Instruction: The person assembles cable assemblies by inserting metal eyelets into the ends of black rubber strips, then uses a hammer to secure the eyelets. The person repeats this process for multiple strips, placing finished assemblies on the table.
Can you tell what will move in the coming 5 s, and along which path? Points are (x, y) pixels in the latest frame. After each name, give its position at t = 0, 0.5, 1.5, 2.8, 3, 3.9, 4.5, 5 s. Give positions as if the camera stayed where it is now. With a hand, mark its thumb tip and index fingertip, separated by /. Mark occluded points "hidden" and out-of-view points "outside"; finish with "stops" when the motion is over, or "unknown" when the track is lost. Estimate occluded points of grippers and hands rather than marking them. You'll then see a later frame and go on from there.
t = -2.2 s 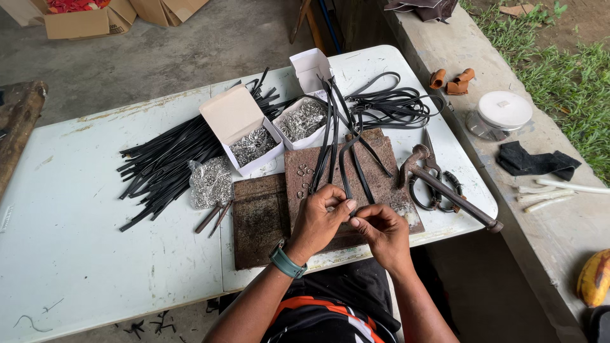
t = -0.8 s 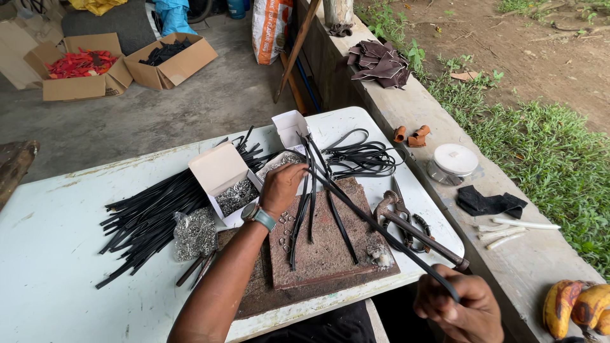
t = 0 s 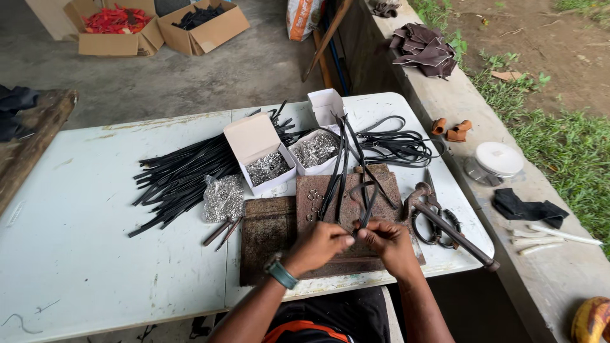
black rubber strip: (366, 202) (377, 194) (379, 200) (364, 200) (365, 195) (385, 208) (378, 210) (378, 243)
left hand: (349, 240)/(347, 242) (313, 187)/(312, 190) (339, 212)/(342, 208) (338, 223)/(337, 219) (334, 224)/(332, 223) (340, 236)/(340, 229) (335, 235)/(333, 232) (334, 237)/(330, 234)
right hand: (362, 232)/(360, 228) (361, 216)/(359, 210) (363, 208)/(364, 207) (349, 217)/(348, 213) (350, 216)/(349, 213) (362, 223)/(364, 220) (350, 226)/(354, 221) (341, 242)/(343, 234)

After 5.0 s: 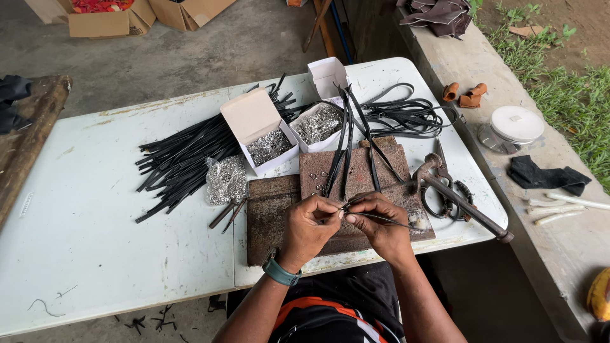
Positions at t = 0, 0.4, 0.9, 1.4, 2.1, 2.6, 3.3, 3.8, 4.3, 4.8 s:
black rubber strip: (386, 219) (408, 208) (418, 216) (432, 236) (411, 206) (386, 215) (389, 220) (381, 222) (306, 196) (304, 212)
left hand: (340, 215)/(336, 212) (342, 219)/(336, 216) (345, 225)/(347, 217) (348, 237)/(352, 228) (347, 229)/(348, 218) (333, 224)/(337, 223) (333, 238)/(333, 236) (324, 231)/(322, 227) (275, 232)/(273, 234) (260, 246)/(279, 234)
right hand: (347, 220)/(349, 212) (349, 219)/(355, 211) (353, 223)/(366, 223) (354, 240)/(364, 235) (354, 221)/(367, 216) (351, 225)/(352, 215) (345, 242)/(342, 230) (356, 231)/(356, 219) (318, 161)/(318, 153) (277, 141)/(285, 151)

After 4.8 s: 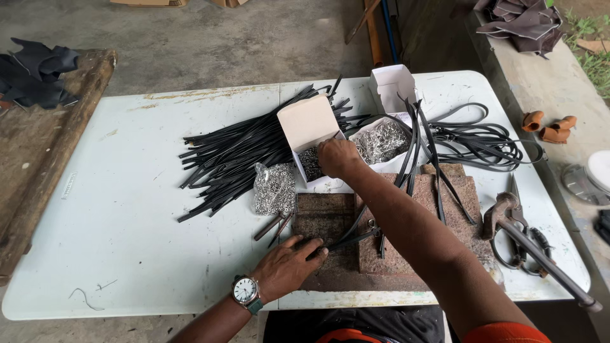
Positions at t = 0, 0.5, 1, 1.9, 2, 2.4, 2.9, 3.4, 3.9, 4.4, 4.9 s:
black rubber strip: (353, 234) (351, 235) (363, 230) (368, 201) (368, 200) (337, 236) (370, 200) (367, 197) (366, 198) (367, 194) (366, 192)
left hand: (303, 266)/(324, 255) (300, 263)/(321, 247) (324, 253)/(326, 247) (323, 248)/(319, 247) (325, 245)/(320, 245) (318, 263)/(321, 247) (324, 256)/(325, 247) (324, 251)/(322, 249) (319, 252)/(323, 244) stops
right hand: (324, 147)/(331, 159) (337, 154)/(338, 154) (333, 150)/(330, 154) (332, 240)/(336, 238) (331, 239)/(335, 237) (337, 223)/(332, 223) (328, 231)/(327, 228) (335, 231)/(335, 234) (329, 235)/(322, 230) (332, 236)/(320, 225) (328, 238)/(319, 221)

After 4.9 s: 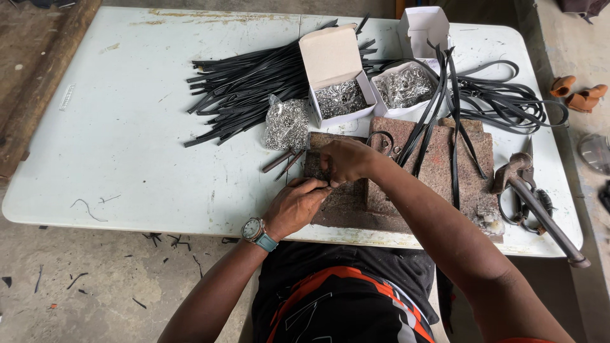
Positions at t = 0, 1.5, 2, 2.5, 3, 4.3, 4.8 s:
black rubber strip: (381, 141) (374, 179) (378, 181) (379, 180) (368, 188) (369, 176) (438, 171)
claw hammer: (536, 208) (536, 208) (549, 183) outside (492, 174) (525, 199) (525, 199)
metal setting punch: (276, 161) (335, 188) (337, 195) (338, 189) (309, 175) (250, 145) (250, 145)
left hand: (323, 201)/(330, 191) (341, 199)/(334, 192) (343, 201)/(340, 195) (344, 202)/(342, 194) (323, 190)/(319, 183) (341, 213)/(327, 196) (352, 215)/(357, 205)
right hand: (335, 187)/(327, 169) (478, 181)/(500, 166) (546, 194)/(556, 196) outside (485, 193)/(502, 187) (436, 294)/(447, 266) (414, 301)/(418, 262)

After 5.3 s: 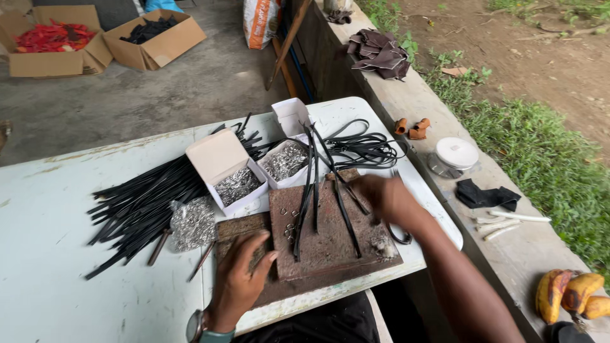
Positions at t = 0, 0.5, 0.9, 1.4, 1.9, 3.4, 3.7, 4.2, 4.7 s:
black rubber strip: (367, 202) (359, 141) (354, 143) hidden hidden hidden hidden hidden hidden
left hand: (275, 257)/(265, 236) (252, 273)/(241, 261) (253, 283)/(243, 271) (245, 278)/(238, 272) (245, 270)/(239, 262) (219, 301)/(216, 297) (253, 275)/(251, 272) (305, 245)/(299, 246) (304, 245)/(302, 237)
right hand: (357, 189)/(355, 195) (367, 159)/(369, 149) (349, 165)/(348, 140) (343, 151)/(345, 149) (344, 160)/(344, 153) (184, 217)/(192, 215) (278, 200)/(288, 198) (329, 245)/(326, 240) (338, 238)/(337, 234)

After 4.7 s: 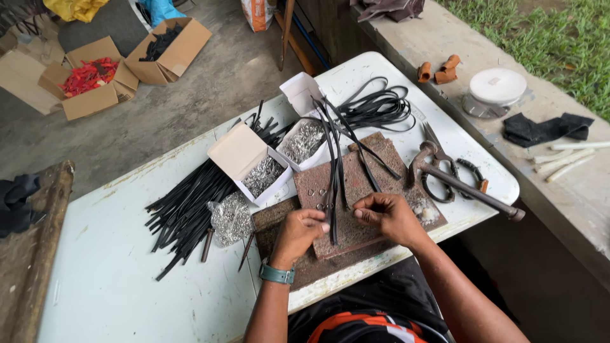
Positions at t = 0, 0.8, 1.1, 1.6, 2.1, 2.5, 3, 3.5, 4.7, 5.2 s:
black rubber strip: (333, 183) (326, 186) (326, 185) (325, 185) (327, 184) (331, 194) (325, 187) (330, 187) (345, 196) (362, 178)
left hand: (327, 228)/(324, 220) (329, 229)/(323, 226) (331, 232)/(328, 233) (330, 239)/(327, 237) (332, 231)/(329, 226) (306, 221)/(311, 226) (328, 222)/(326, 219) (331, 229)/(329, 220) (334, 219)/(338, 225) (327, 208)/(325, 216)
right hand: (358, 216)/(357, 212) (347, 225)/(347, 222) (346, 219)/(347, 217) (344, 219)/(345, 218) (345, 219)/(347, 218) (345, 219)/(346, 217) (335, 241)/(337, 237) (341, 237)/(341, 229) (353, 224)/(349, 222) (348, 207)/(345, 203)

